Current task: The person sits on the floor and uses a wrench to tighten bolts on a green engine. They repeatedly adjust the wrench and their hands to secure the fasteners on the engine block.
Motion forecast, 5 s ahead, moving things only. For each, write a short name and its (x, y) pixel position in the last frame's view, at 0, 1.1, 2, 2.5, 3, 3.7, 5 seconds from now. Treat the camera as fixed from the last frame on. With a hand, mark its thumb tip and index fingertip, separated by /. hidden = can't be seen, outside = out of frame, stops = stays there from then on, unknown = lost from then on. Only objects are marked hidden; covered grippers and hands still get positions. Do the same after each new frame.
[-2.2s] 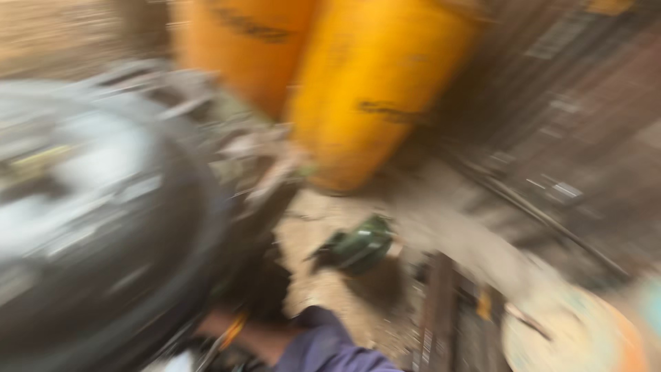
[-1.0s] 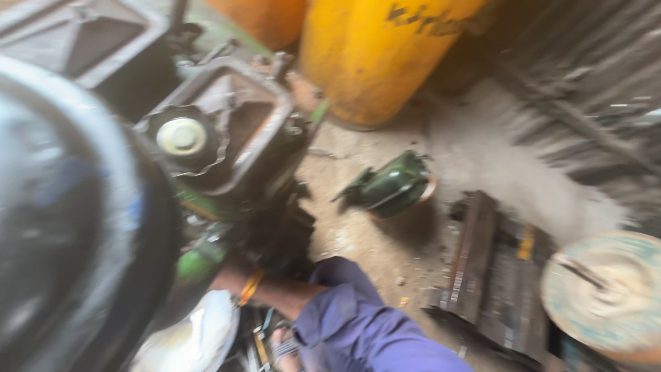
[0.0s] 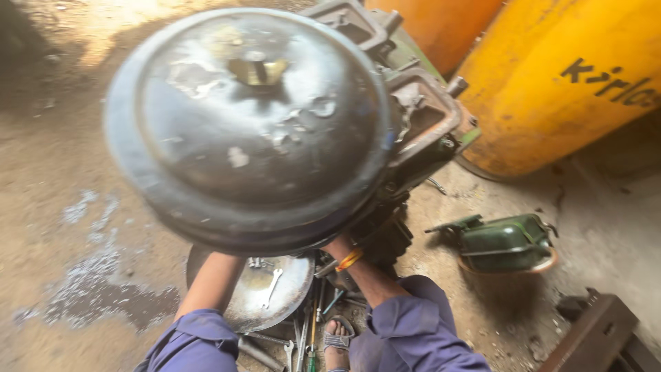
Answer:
left hand: (260, 190)/(263, 179) (280, 171)/(284, 166) (264, 155)/(271, 150) (252, 148)/(260, 143) (249, 144)/(258, 139) (247, 145)/(258, 139) (256, 144)/(265, 137)
right hand: (299, 228)/(302, 214) (314, 223)/(316, 209) (318, 225)/(318, 211) (320, 225)/(318, 211) (321, 225)/(319, 212) (322, 225)/(320, 212) (325, 223)/(325, 208)

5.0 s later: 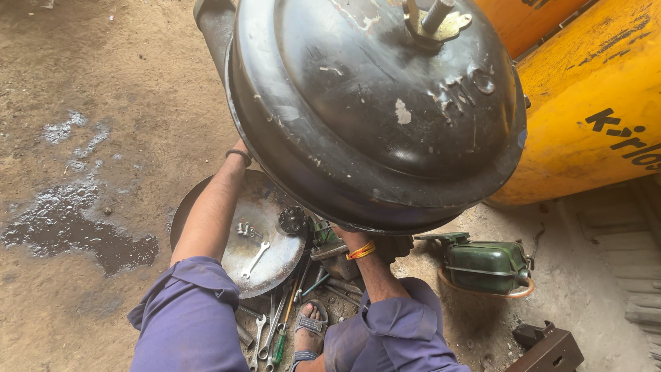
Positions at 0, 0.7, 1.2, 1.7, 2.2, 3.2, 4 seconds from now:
left hand: (277, 109)/(286, 104) (274, 111)/(283, 106) (276, 108)/(284, 101) (278, 111)/(287, 105) (283, 121)/(289, 114) (293, 122)/(294, 114) (298, 129)/(296, 117)
right hand: (326, 208)/(329, 193) (323, 208)/(325, 191) (323, 210)/(327, 192) (326, 207)/(325, 196) (327, 198)/(324, 196) (330, 184)/(327, 200) (331, 184)/(328, 200)

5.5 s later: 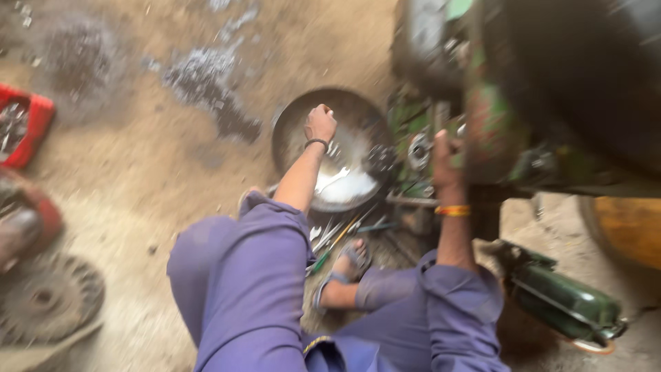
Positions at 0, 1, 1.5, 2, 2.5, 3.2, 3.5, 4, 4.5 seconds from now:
small silver open-ended wrench: (329, 113) (372, 96) (369, 60) (414, 24) (416, 23) (390, 43) (385, 52) hidden hidden
left hand: (333, 107)/(330, 107) (374, 82)/(368, 86) (396, 68)/(394, 67) (440, 32)/(439, 33) (438, 31)/(438, 31) (413, 31)/(418, 42) (400, 41)/(408, 46) (422, 17)/(432, 19) (433, 11)/(443, 14)
right hand: (445, 133)/(442, 146) (463, 137)/(464, 163) (465, 137)/(465, 161) (467, 136)/(467, 160) (464, 141)/(463, 164) (449, 139)/(445, 157) (445, 140)/(452, 137) (440, 139)/(447, 134) (443, 142)/(440, 149)

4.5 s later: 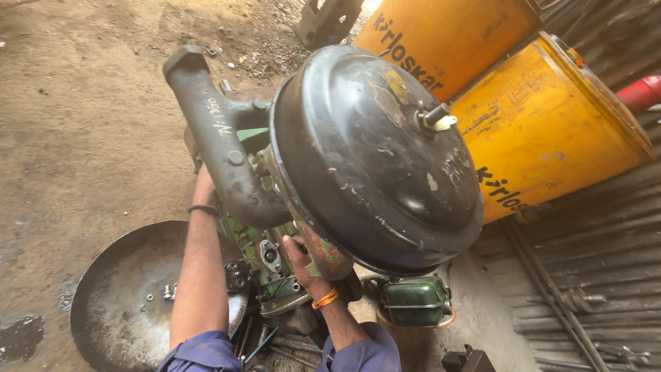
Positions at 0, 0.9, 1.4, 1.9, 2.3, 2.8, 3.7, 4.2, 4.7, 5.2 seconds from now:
small silver open-ended wrench: hidden (185, 182) (183, 260) (181, 323) (183, 318) stops
left hand: (227, 143)/(236, 143) (181, 166)/(198, 167) (190, 326)/(182, 324) (196, 320)/(189, 318) (200, 174)/(194, 161) (204, 172)/(197, 160) (222, 161)/(214, 151) (219, 156)/(210, 147) (219, 155)/(211, 148) (221, 160)/(213, 153)
right hand: (286, 238)/(285, 244) (287, 230)/(288, 242) (267, 232)/(282, 213) (249, 246)/(250, 239) (249, 250)/(253, 241) (252, 247)/(260, 228) (253, 247)/(259, 233) (253, 248)/(260, 239) (253, 248)/(261, 236) (254, 249)/(263, 234)

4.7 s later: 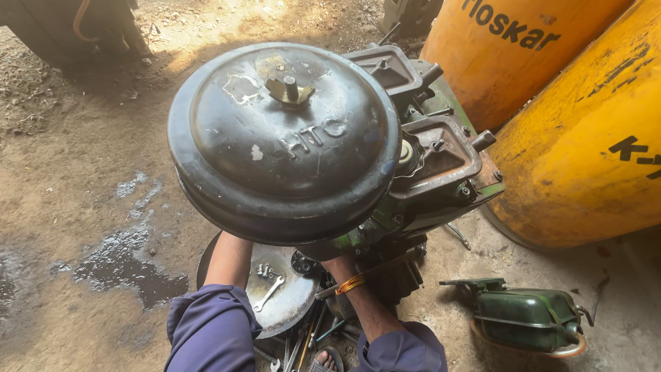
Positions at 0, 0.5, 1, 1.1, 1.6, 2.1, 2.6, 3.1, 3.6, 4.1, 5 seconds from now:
left hand: (281, 158)/(277, 152) (282, 162)/(279, 157) (283, 162)/(279, 158) (282, 162)/(279, 157) (284, 162)/(280, 159) (283, 164)/(280, 162) (289, 172)/(284, 169) (283, 238)/(275, 234) (336, 311)/(333, 308) (373, 226)/(372, 225) (324, 230)/(322, 225)
right hand: (311, 238)/(321, 228) (310, 239)/(321, 226) (306, 242)/(316, 225) (306, 244)/(315, 225) (310, 240)/(320, 227) (310, 241)/(319, 228) (302, 228)/(315, 214) (300, 222)/(309, 209) (312, 218)/(303, 209) (325, 201)/(326, 195) (324, 209)/(335, 215)

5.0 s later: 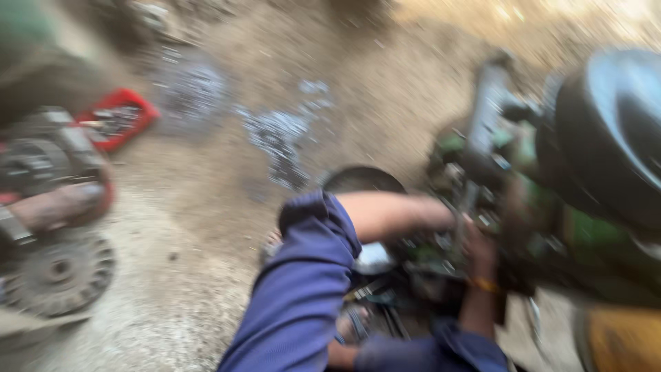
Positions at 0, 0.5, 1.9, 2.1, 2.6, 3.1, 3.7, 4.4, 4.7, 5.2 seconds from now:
left hand: (451, 229)/(450, 224) (472, 175)/(471, 163) (460, 158)/(458, 147) (462, 159)/(459, 147) (454, 161)/(452, 149) (454, 159)/(452, 147) (449, 159)/(448, 148) (455, 152)/(454, 141) (457, 150)/(456, 139) (443, 155)/(442, 144)
right hand: (465, 213)/(464, 224) (458, 212)/(490, 200) (443, 224)/(456, 215) (442, 226)/(456, 216) (439, 227)/(451, 218) (437, 229)/(450, 222) (431, 229)/(446, 224) (427, 234)/(443, 235) stops

